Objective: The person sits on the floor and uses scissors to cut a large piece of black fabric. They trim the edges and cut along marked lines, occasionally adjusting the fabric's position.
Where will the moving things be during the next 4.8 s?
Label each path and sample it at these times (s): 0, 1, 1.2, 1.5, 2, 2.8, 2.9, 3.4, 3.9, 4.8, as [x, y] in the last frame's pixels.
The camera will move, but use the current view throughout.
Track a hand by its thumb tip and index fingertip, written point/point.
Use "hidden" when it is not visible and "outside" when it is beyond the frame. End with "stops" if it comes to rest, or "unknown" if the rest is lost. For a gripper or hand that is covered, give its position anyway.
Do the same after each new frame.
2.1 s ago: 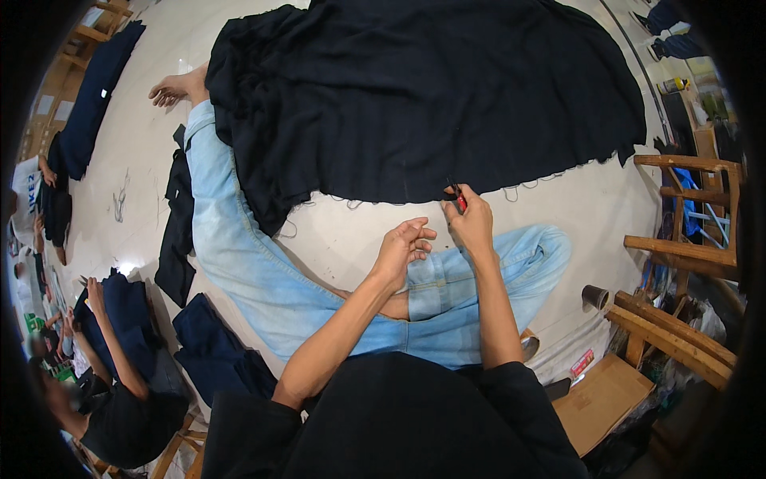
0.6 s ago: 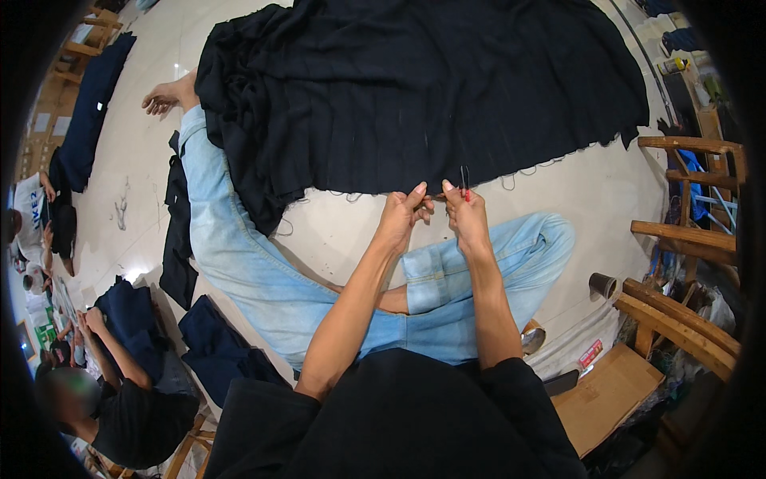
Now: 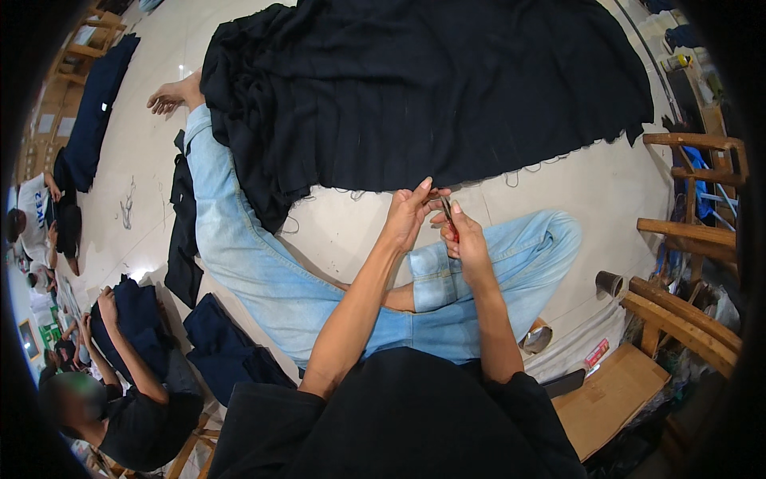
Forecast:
red-handled thread snips: [450, 218] [476, 187] [478, 194] [451, 222] [449, 219] [450, 211] [452, 216] [471, 190] [469, 194] [476, 199]
left hand: [429, 179]/[435, 195] [428, 185]/[439, 197] [427, 185]/[437, 197] [428, 186]/[437, 203] [429, 186]/[442, 203] [431, 186]/[435, 204] [431, 185]/[435, 202] [435, 186]/[432, 206] [438, 187]/[443, 203] [445, 176]/[446, 192]
right hand: [463, 199]/[440, 219] [464, 173]/[459, 196] [473, 181]/[457, 201] [457, 204]/[435, 220] [452, 200]/[438, 218] [452, 198]/[440, 221] [458, 202]/[441, 221] [451, 180]/[452, 194] [450, 189]/[446, 198] [459, 189]/[450, 191]

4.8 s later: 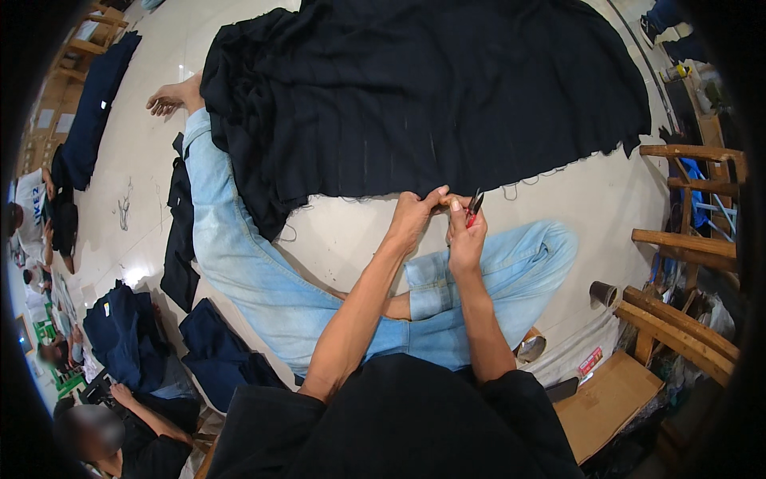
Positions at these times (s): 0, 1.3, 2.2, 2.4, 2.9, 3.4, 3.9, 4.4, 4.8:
large black fabric: [423, 96] [427, 89] [422, 93] [421, 94] [421, 88] [417, 77] [418, 80] [427, 82] [417, 80]
red-handled thread snips: [473, 211] [450, 206] [510, 296] [511, 334] [475, 214] [481, 185] [503, 320] [480, 216] [482, 194]
left hand: [442, 187]/[442, 203] [435, 183]/[439, 198] [447, 163]/[450, 169] [446, 162]/[448, 168] [444, 166]/[452, 172] [443, 166]/[450, 174] [442, 163]/[444, 171] [440, 164]/[446, 170] [446, 169]/[450, 175]
right hand: [456, 200]/[447, 202] [441, 205]/[444, 213] [498, 281]/[482, 293] [497, 323]/[485, 336] [466, 213]/[480, 206] [470, 178]/[458, 193] [485, 311]/[478, 328] [465, 218]/[476, 209] [471, 183]/[457, 192]

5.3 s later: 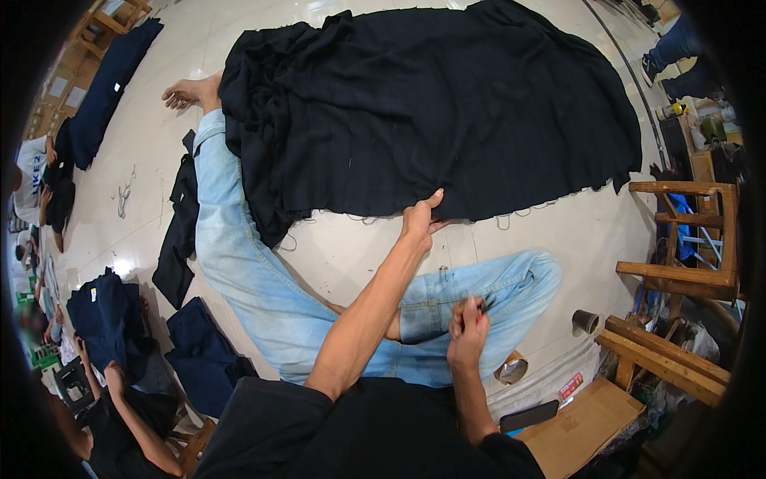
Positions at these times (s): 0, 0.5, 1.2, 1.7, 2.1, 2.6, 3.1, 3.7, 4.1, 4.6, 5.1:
large black fabric: [425, 110] [427, 110] [433, 111] [432, 104] [431, 113] [426, 106] [417, 110] [417, 112] [431, 113] [436, 123] [438, 128]
red-handled thread snips: [482, 309] [488, 329] [474, 210] [471, 293] [569, 236] [491, 164] [411, 109] [446, 124] [458, 197] [475, 197] [580, 231]
left hand: [442, 190]/[440, 195] [439, 189]/[439, 195] [440, 193]/[443, 198] [416, 167]/[419, 171] [419, 180]/[426, 185] [425, 190]/[430, 201] [435, 219]/[440, 236] [421, 232]/[428, 242] [417, 208]/[414, 201] [431, 215]/[427, 191] [415, 220]/[416, 200]
right hand: [472, 298]/[465, 312] [468, 318]/[470, 319] [469, 205]/[454, 219] [463, 277]/[453, 300] [551, 234]/[554, 247] [553, 187]/[554, 200] [407, 113]/[413, 94] [433, 122]/[442, 124] [450, 199]/[462, 197] [458, 193]/[469, 198] [571, 221]/[566, 228]

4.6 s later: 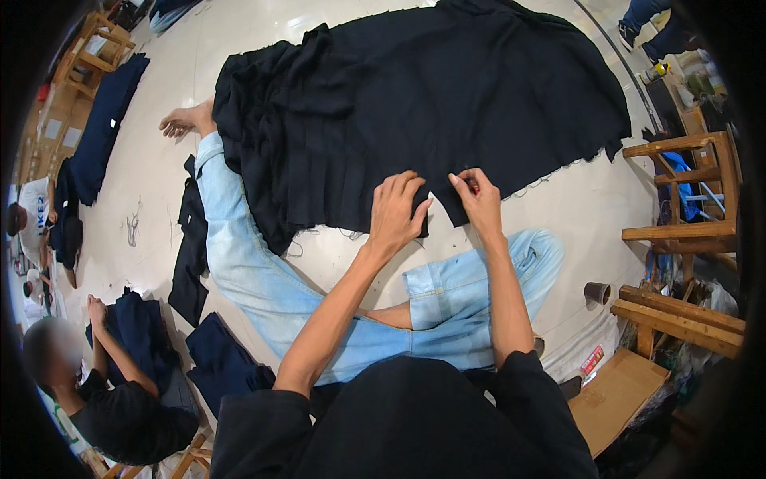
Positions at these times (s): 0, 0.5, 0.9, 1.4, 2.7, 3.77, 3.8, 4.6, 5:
large black fabric: [421, 117] [424, 122] [424, 122] [424, 122] [410, 125] [401, 137] stops
red-handled thread snips: [469, 183] [578, 203] [620, 225] [582, 246] [434, 168] [450, 145] [448, 144] [425, 149] [419, 148]
tangle of black threads: hidden [560, 205] [605, 223] [560, 216] [539, 200] stops
left hand: [428, 205]/[421, 182] [413, 212]/[412, 193] [433, 246]/[441, 225] [549, 207]/[546, 201] [390, 179]/[360, 143] [378, 126]/[354, 99] [367, 125]/[340, 102] [411, 159]/[381, 125] [415, 162]/[383, 125]
right hand: [451, 181]/[463, 185] [567, 194]/[564, 202] [610, 222]/[607, 219] [582, 228]/[570, 218] [445, 170]/[433, 147] [450, 146]/[443, 125] [449, 146]/[442, 125] [419, 128]/[409, 153] [411, 132]/[410, 155]

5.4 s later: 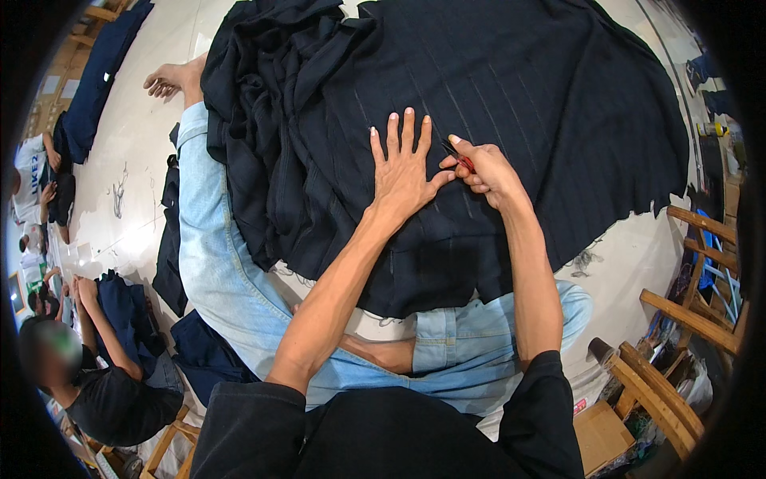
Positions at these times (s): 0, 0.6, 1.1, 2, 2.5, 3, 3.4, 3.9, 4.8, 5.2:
red-handled thread snips: [458, 157] [456, 157] [458, 159] [459, 142] [458, 147] [475, 140] [473, 135] [469, 137] [471, 133] [480, 124]
right hand: [454, 137]/[448, 164] [452, 136]/[446, 162] [453, 139]/[448, 162] [453, 142]/[461, 136] [453, 142]/[461, 137] [462, 134]/[462, 138] [463, 132]/[460, 131] [460, 132]/[460, 129] [464, 131]/[464, 127] [470, 123]/[468, 125]

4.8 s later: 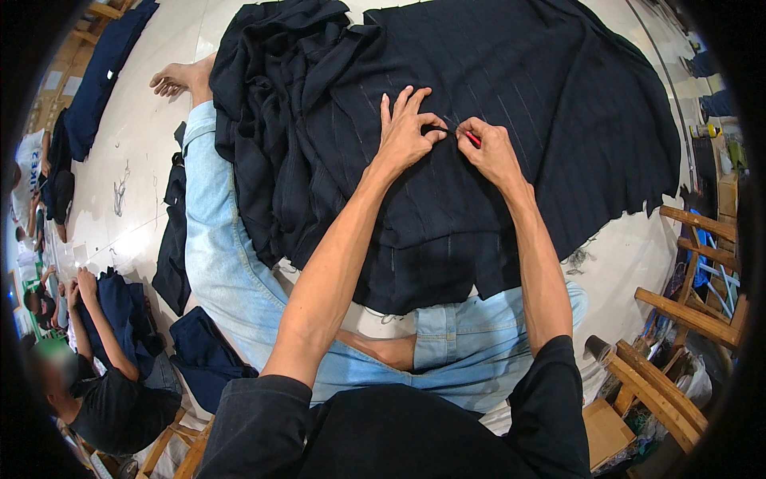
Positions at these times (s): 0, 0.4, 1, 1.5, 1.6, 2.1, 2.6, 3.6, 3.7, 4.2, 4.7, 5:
large black fabric: [437, 141] [437, 141] [437, 141] [437, 141] [437, 141] [437, 141] [437, 141] [461, 154] [463, 158] [466, 165] [459, 157] [477, 165]
red-handled thread snips: [469, 137] [478, 128] [521, 104] [546, 79] [544, 76] [528, 72] [492, 101] [548, 25] [539, 39] [545, 89] outside outside
left hand: [444, 138]/[442, 131] [448, 139]/[442, 131] [449, 136]/[443, 131] [474, 117]/[473, 121] [474, 111]/[472, 117] [483, 79]/[478, 93] [468, 47]/[466, 54] [501, 73]/[501, 84] [477, 29]/[493, 61] [466, 47]/[508, 43] [516, 141]/[522, 132] [523, 74]/[520, 112]
right hand: [462, 134]/[462, 131] [469, 127]/[466, 129] [504, 103]/[493, 110] [535, 76]/[529, 91] [534, 73]/[529, 88] [516, 67]/[513, 77] [473, 96]/[466, 102] [530, 6]/[493, 5] [516, 26]/[481, 34] [512, 75]/[503, 78] outside outside

